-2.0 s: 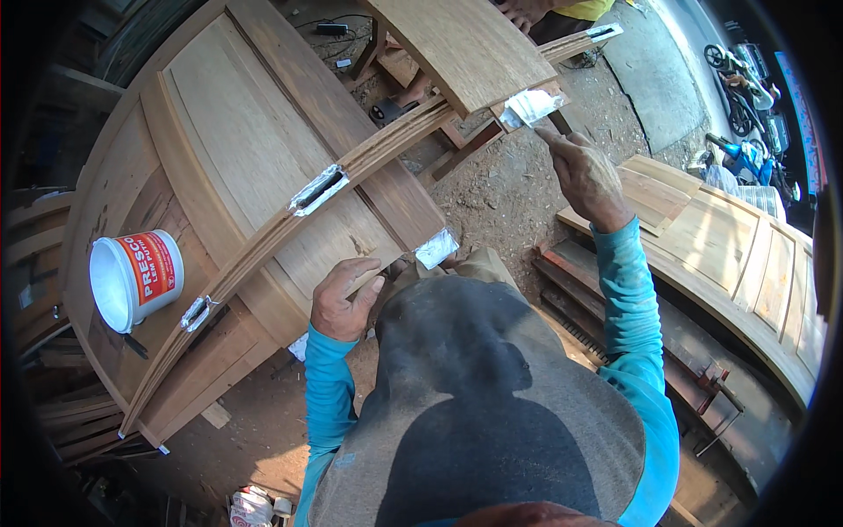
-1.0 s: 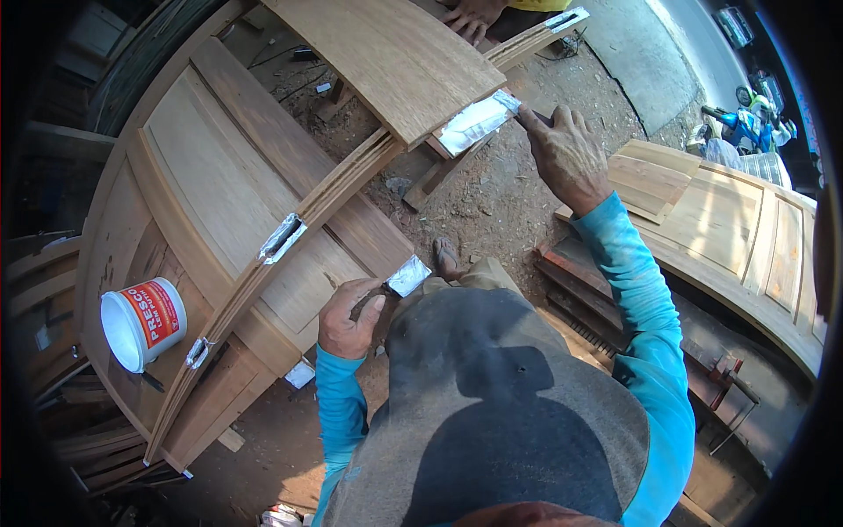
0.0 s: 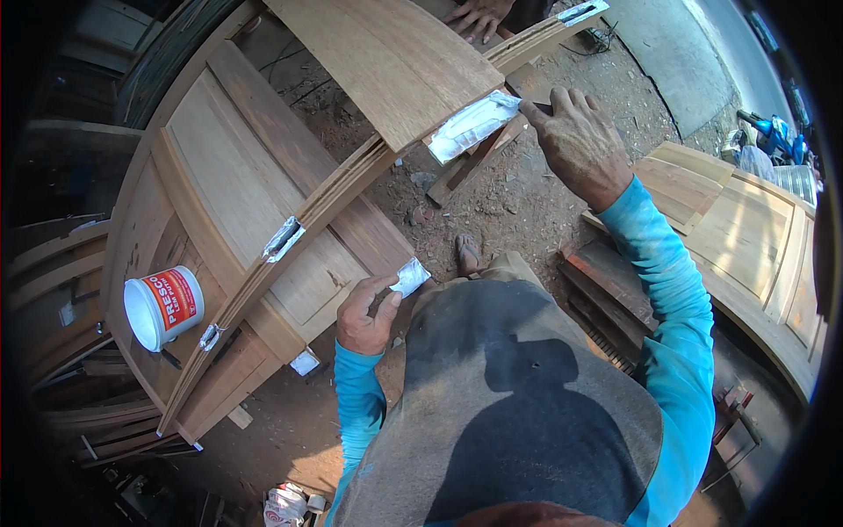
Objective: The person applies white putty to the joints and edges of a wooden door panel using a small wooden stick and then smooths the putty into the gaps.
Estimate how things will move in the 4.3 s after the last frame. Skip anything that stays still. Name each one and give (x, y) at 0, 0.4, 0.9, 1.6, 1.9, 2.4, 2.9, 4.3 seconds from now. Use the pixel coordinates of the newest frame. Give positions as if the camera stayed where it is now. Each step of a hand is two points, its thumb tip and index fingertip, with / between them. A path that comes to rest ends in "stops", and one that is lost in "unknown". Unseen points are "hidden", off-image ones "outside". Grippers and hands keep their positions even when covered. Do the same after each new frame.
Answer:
flat wooden putty spreader: (537, 108) (532, 132) (481, 139) (480, 122) (491, 96) (494, 99) (468, 92) (493, 94)
left hand: (399, 296)/(391, 280) (424, 295)/(416, 280) (444, 301)/(432, 284) (433, 297)/(419, 285) (480, 271)/(467, 261) (491, 255)/(473, 249) (517, 236)/(497, 231) (510, 295)/(494, 292)
right hand: (549, 127)/(534, 104) (561, 160)/(542, 133) (518, 159)/(492, 139) (506, 121)/(484, 114) (512, 95)/(497, 89) (522, 100)/(486, 88) (506, 75)/(473, 77) (522, 79)/(508, 78)

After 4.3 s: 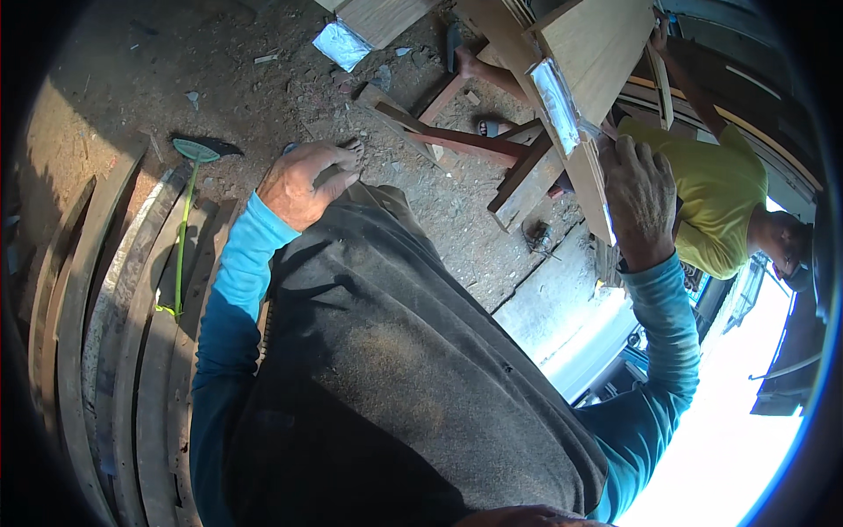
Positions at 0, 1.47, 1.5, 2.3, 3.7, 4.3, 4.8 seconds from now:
flat wooden putty spreader: (595, 134) (606, 157) (608, 157) (574, 55) (588, 96) (580, 155) (573, 162)
left hand: (351, 179)/(349, 158) (405, 237)/(397, 221) (406, 238)/(398, 222) (400, 240)/(392, 225) (392, 233)/(385, 218) (383, 234)/(374, 216) (380, 232)/(373, 212)
right hand: (613, 161)/(613, 149) (626, 173)/(617, 147) (627, 178)/(619, 153) (611, 74)/(588, 50) (618, 116)/(602, 90) (586, 186)/(582, 162) (572, 186)/(577, 164)

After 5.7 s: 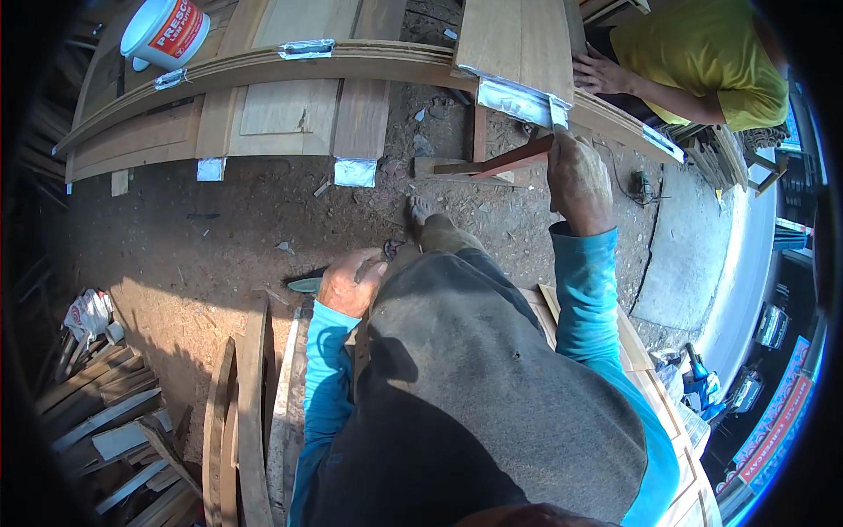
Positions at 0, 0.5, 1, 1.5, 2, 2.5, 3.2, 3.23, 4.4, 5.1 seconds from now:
flat wooden putty spreader: (560, 125) (517, 116) (452, 166) (429, 112) (433, 92) (284, 103) (224, 150) (221, 150) (119, 162) (120, 175)
left hand: (379, 268)/(373, 252) (356, 232)/(354, 218) (271, 240)/(272, 226) (235, 254)/(238, 239) (231, 253)/(234, 238) (238, 255)/(239, 239) (214, 257)/(217, 247) (212, 255)/(215, 245) (135, 229)/(139, 221) (128, 235)/(134, 225)
right hand: (557, 146)/(555, 136) (517, 145)/(522, 122) (462, 155)/(465, 138) (439, 104)/(467, 93) (421, 78)/(461, 86) (268, 119)/(300, 97) (220, 137)/(226, 145) (217, 137)/(223, 146) (111, 161)/(128, 154) (114, 185)/(126, 178)

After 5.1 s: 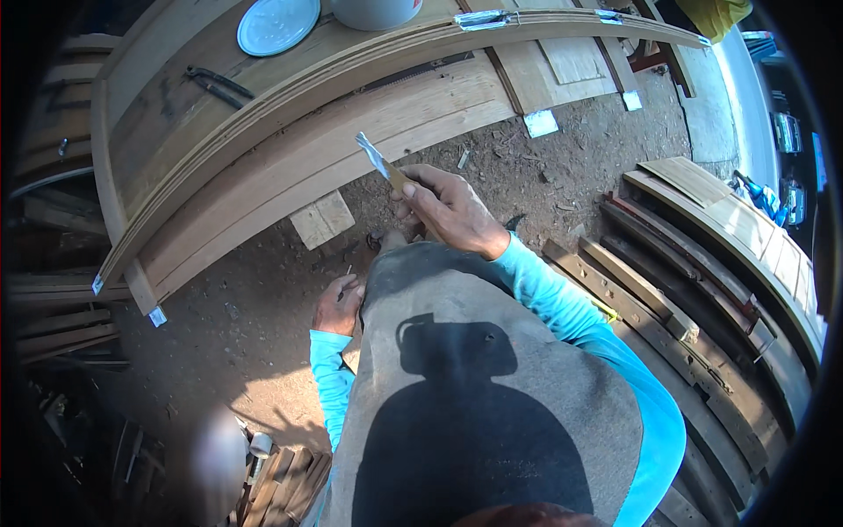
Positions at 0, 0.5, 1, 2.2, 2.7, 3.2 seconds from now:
flat wooden putty spreader: (393, 175) (545, 160) (530, 150) (515, 146) (540, 75) (470, 8)
small thin stick: (348, 273) hidden hidden hidden (300, 248) (223, 71)
left hand: (360, 290)/(351, 276) (366, 251)/(358, 237) (370, 250)/(361, 235) (381, 235)/(372, 220) (307, 254)/(304, 241) (230, 71)/(231, 70)
right hand: (405, 187)/(394, 180) (553, 156)/(540, 144) (539, 142)/(536, 127) (518, 146)/(516, 129) (534, 90)/(526, 76) (445, 36)/(450, 14)

